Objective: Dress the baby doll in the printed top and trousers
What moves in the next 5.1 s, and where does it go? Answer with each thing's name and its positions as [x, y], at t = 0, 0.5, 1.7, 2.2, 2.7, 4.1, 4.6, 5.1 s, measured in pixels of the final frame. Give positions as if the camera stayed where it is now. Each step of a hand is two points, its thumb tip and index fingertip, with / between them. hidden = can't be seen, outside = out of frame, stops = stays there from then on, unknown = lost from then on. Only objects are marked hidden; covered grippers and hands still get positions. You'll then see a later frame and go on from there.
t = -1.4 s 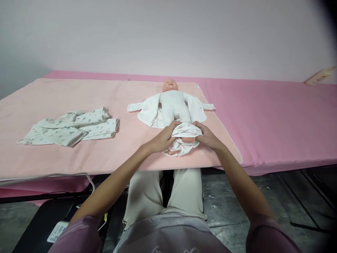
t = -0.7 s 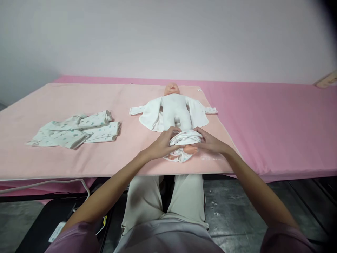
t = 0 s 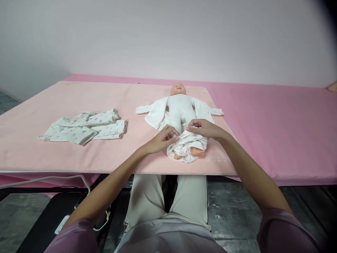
white trousers with pink print: [187, 145] [183, 144] [177, 130] stops
left hand: [181, 139]/[179, 138] [174, 129]/[171, 136] [179, 110]/[173, 112] [168, 102]/[167, 108] [168, 100]/[167, 111] [171, 99]/[169, 105] [177, 94]/[170, 99] [170, 98]/[167, 106]
right hand: [185, 130]/[189, 132] [189, 127]/[199, 134] [180, 106]/[187, 112] [187, 109]/[192, 116] [185, 108]/[190, 113] [184, 102]/[188, 106] [181, 95]/[186, 99] [185, 98]/[187, 106]

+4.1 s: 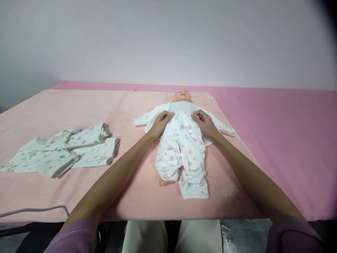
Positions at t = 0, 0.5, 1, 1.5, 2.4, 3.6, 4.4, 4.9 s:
white trousers with pink print: [182, 149] [181, 145] [181, 147] [180, 145] [181, 146] [182, 143] [182, 142] [183, 147]
left hand: [174, 112]/[172, 119] [181, 105]/[173, 111] [173, 110]/[169, 119] [170, 106]/[172, 116] unknown
right hand: [191, 116]/[195, 120] [186, 106]/[192, 111] [191, 110]/[194, 119] [192, 111]/[195, 116] [190, 106]/[195, 114] [185, 106]/[187, 104] [174, 184]/[175, 185] [172, 186]/[168, 181]

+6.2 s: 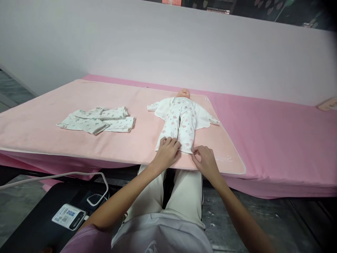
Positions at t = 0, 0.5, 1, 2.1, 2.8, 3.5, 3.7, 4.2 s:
left hand: [178, 150]/[179, 149] [175, 144]/[177, 140] [166, 135]/[171, 136] [169, 139]/[168, 132] [169, 128]/[166, 127] [156, 135]/[157, 130] [172, 107]/[173, 104] [167, 123]/[168, 120]
right hand: [194, 155]/[193, 153] [187, 148]/[185, 143] [187, 134]/[187, 138] [179, 144]/[186, 137] [197, 124]/[199, 129] [201, 132]/[204, 134] [192, 108]/[194, 109] [194, 129]/[192, 127]

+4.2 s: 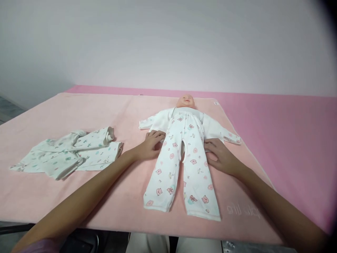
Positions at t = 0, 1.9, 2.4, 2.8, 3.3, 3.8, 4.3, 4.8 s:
left hand: [166, 149]/[169, 142] [169, 156]/[168, 152] unknown
right hand: [207, 156]/[203, 153] [204, 159]/[204, 162] [207, 163]/[208, 166] [208, 167]/[209, 171] [220, 148]/[231, 154] [194, 148]/[195, 145] [203, 158]/[204, 160] [176, 134]/[182, 137]

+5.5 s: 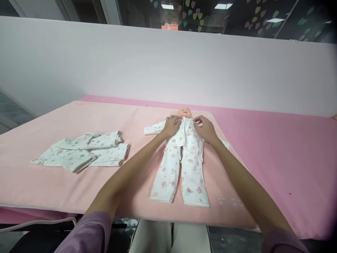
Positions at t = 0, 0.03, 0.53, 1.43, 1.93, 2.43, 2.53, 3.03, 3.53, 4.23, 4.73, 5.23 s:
left hand: [179, 120]/[183, 119] [179, 120]/[183, 120] [183, 121]/[186, 121] [163, 145]/[167, 140] [165, 150]/[160, 152] [166, 150]/[161, 154] [166, 149]/[160, 154] [164, 152]/[158, 156] [162, 139]/[161, 138] [183, 134]/[180, 133] stops
right hand: [194, 124]/[193, 123] [194, 124]/[193, 121] [190, 118]/[188, 117] [181, 138]/[184, 147] [203, 159]/[203, 153] [202, 155]/[208, 162] [203, 156]/[211, 164] [204, 166]/[213, 174] [207, 148]/[210, 150] [184, 137]/[192, 138] [186, 142]/[191, 139] [186, 134]/[193, 137]

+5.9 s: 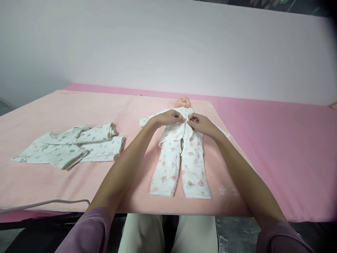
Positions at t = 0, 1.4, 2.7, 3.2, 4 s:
left hand: [187, 123]/[180, 125] [186, 122]/[181, 125] [188, 123]/[180, 125] [182, 118]/[179, 116] [184, 114]/[177, 116]
right hand: [188, 123]/[189, 124] [189, 125]/[188, 120] [186, 125]/[186, 119] [193, 117]/[189, 112] [188, 111]/[188, 111]

